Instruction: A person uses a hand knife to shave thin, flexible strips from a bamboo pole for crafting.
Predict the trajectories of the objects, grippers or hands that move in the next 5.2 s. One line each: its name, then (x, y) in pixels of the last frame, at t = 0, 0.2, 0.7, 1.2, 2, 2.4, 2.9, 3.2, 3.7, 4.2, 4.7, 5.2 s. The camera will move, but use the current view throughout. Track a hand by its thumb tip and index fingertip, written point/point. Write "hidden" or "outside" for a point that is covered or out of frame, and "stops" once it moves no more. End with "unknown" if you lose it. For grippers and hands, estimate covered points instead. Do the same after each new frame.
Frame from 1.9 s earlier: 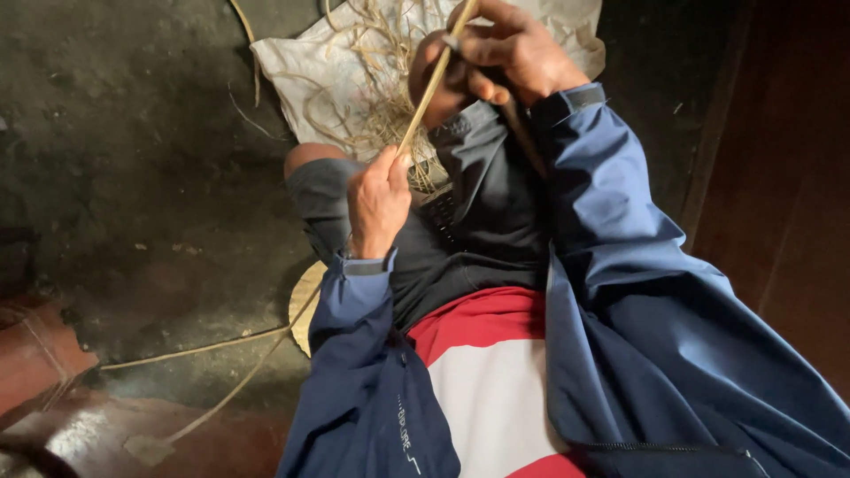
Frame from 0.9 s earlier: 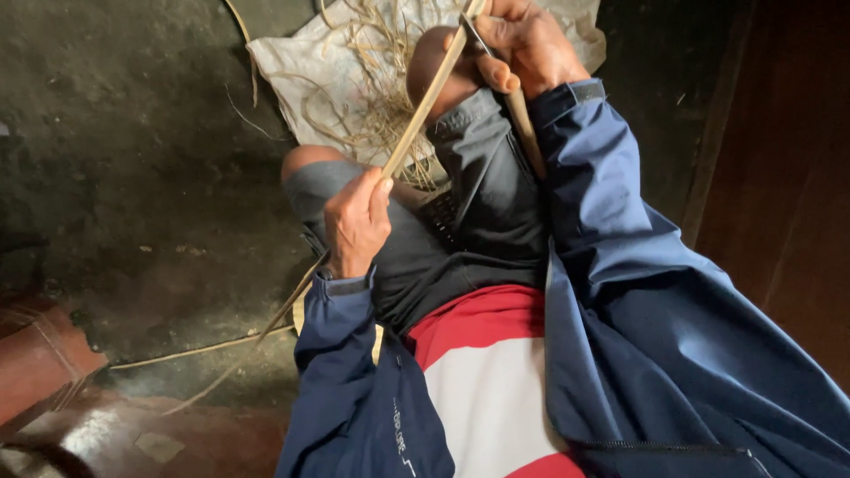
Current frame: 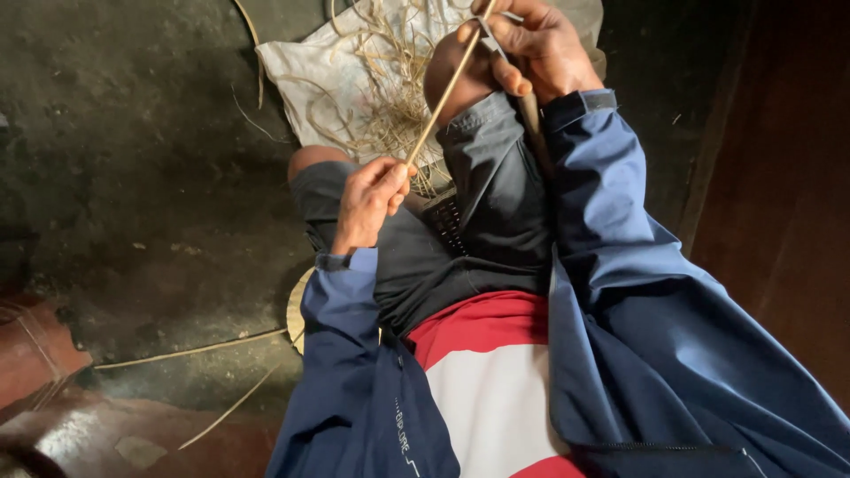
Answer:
long thin bamboo strip: (421, 142) (428, 127) (440, 65) (438, 60) (433, 86) (426, 106) (426, 115) (436, 89) (426, 124) (420, 150) (426, 150) (485, 114)
knife with wooden handle: (523, 93) (524, 103) (504, 117) (502, 119) (502, 122) (498, 127) (502, 118) (504, 117) (504, 118) (505, 118) (521, 105) (588, 72)
left hand: (405, 166)/(415, 175) (417, 158)/(415, 160) (433, 88)/(436, 99) (432, 81)/(436, 91) (426, 106)/(426, 127) (422, 129)/(421, 143) (421, 137)/(423, 149) (432, 108)/(428, 129) (422, 147)/(421, 161) (410, 186)/(414, 197) (416, 184)/(416, 196) (473, 141)/(473, 151)
right hand: (491, 26)/(478, 22) (493, 20)/(471, 12) (459, 73)/(447, 54) (452, 66)/(438, 50) (450, 75)/(452, 69) (445, 85)/(446, 81) (455, 69)/(441, 58) (454, 63)/(448, 64) (457, 65)/(444, 63) (461, 67)/(449, 61) (480, 41)/(463, 48) (624, 67)/(619, 98)

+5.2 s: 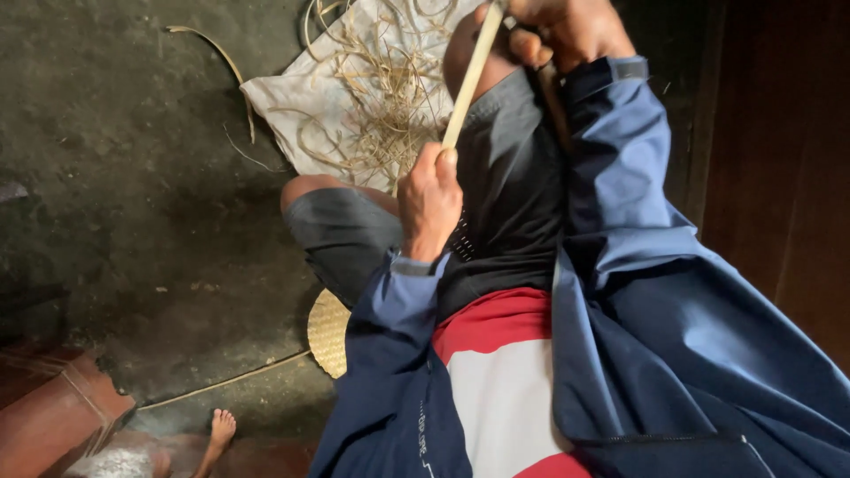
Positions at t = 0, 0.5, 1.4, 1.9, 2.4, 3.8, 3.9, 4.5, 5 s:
long thin bamboo strip: (456, 125) (447, 74) (429, 112) (420, 147) (411, 149) (422, 140) (423, 140) (439, 47) (434, 52)
knife with wooden handle: (543, 73) (519, 89) (512, 98) (516, 100) (514, 97) (515, 93) (512, 95) (500, 111) (496, 114)
left hand: (447, 153)/(449, 162) (438, 94)/(437, 123) (419, 141)/(422, 156) (408, 184)/(413, 199) (398, 187)/(405, 214) (398, 180)/(417, 209) (405, 163)/(433, 179) (454, 90)/(461, 85) (453, 82)/(462, 64)
right hand: (577, 64)/(578, 94) (470, 30)/(464, 32) (464, 48)/(461, 49) (465, 44)/(460, 42) (459, 35)/(456, 31) (476, 23)/(478, 3) (472, 34)/(471, 11) (451, 65)/(440, 34) (441, 75)/(440, 41)

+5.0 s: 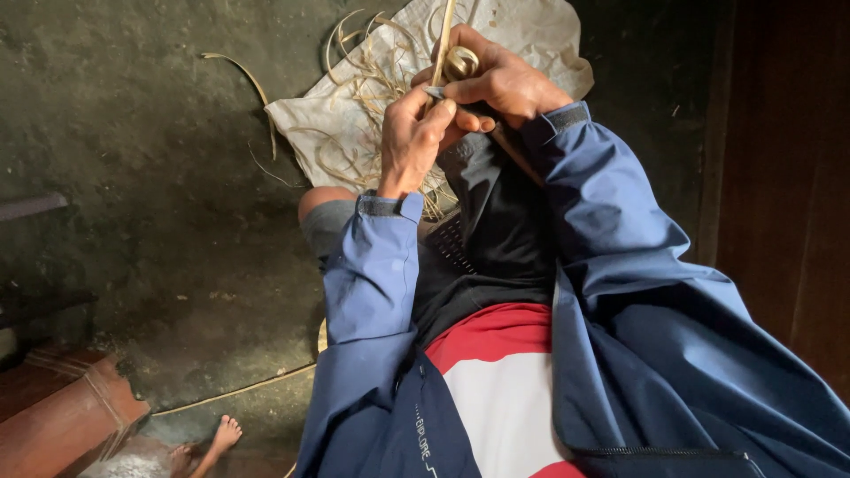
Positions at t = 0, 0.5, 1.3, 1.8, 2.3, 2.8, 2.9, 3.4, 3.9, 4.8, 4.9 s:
long thin bamboo strip: (437, 77) (433, 87) (429, 98) (430, 119) (421, 155) (413, 184) (412, 183) (414, 193) (378, 151) (427, 99) (429, 99)
knife with wooden handle: (494, 133) (493, 131) (492, 131) (498, 121) (503, 118) (505, 123) (505, 117) (513, 119) (491, 120) (487, 147) (489, 149)
left hand: (454, 104)/(463, 87) (448, 96)/(443, 101) (443, 102)/(433, 136) (435, 141)/(424, 170) (417, 196)/(412, 210) (404, 235)/(400, 246) (400, 240)/(398, 248) (393, 265)/(391, 277) (381, 207)/(386, 203) (441, 127)/(432, 146) (445, 128)/(450, 132)
right hand: (443, 97)/(442, 67) (444, 91)/(445, 77) (442, 88)/(447, 77) (450, 70)/(452, 64) (458, 71)/(467, 64) (458, 71)/(460, 66) (461, 66)/(460, 61) (472, 63)/(473, 69) (455, 64)/(450, 41) (439, 111)/(419, 103) (449, 122)/(423, 103)

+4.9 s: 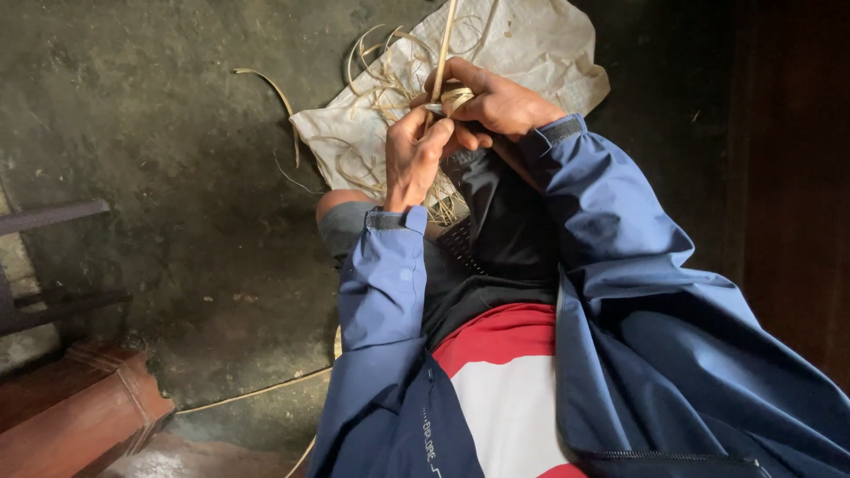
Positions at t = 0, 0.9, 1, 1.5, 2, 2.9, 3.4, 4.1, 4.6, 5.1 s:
long thin bamboo strip: (436, 96) (439, 97) (439, 98) (433, 100) (432, 100) (432, 106) (436, 104) (437, 157) (427, 181) (413, 177)
knife with wooden handle: (494, 143) (495, 141) (495, 141) (493, 136) (493, 137) (495, 137) (493, 139) (516, 123) (519, 119) (526, 105)
left hand: (451, 123)/(456, 128) (448, 113)/(444, 124) (448, 112)/(444, 117) (446, 106)/(438, 136) (443, 110)/(436, 151) (433, 123)/(435, 134) (447, 111)/(440, 140) (427, 198)/(426, 213) (410, 240)/(406, 258) (402, 236)/(402, 253)
right hand: (456, 118)/(431, 101) (445, 110)/(440, 102) (443, 106)/(444, 105) (442, 99)/(443, 96) (439, 102)/(444, 100) (447, 99)/(442, 88) (443, 102)/(443, 101) (472, 73)/(471, 76) (477, 68)/(488, 73) (507, 36)/(467, 54)

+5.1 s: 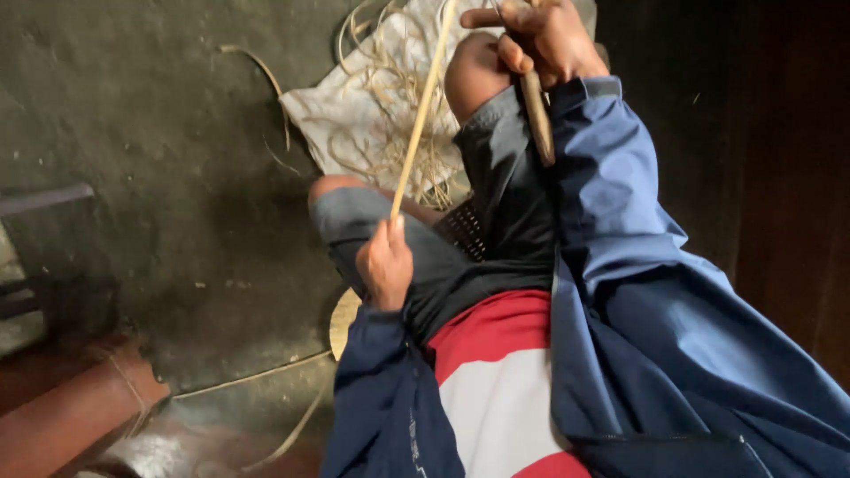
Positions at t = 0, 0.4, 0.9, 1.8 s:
long thin bamboo strip: (409, 159) (414, 137) (427, 108) (433, 79)
knife with wooden handle: (529, 82) (510, 99) (503, 111) (497, 121)
left hand: (398, 221)/(398, 238) (407, 181)/(403, 162) (423, 133)/(424, 123) (435, 102)/(433, 131)
right hand: (510, 6)/(466, 27) (473, 41)/(450, 25) (457, 55)/(432, 34) (441, 80)/(443, 77)

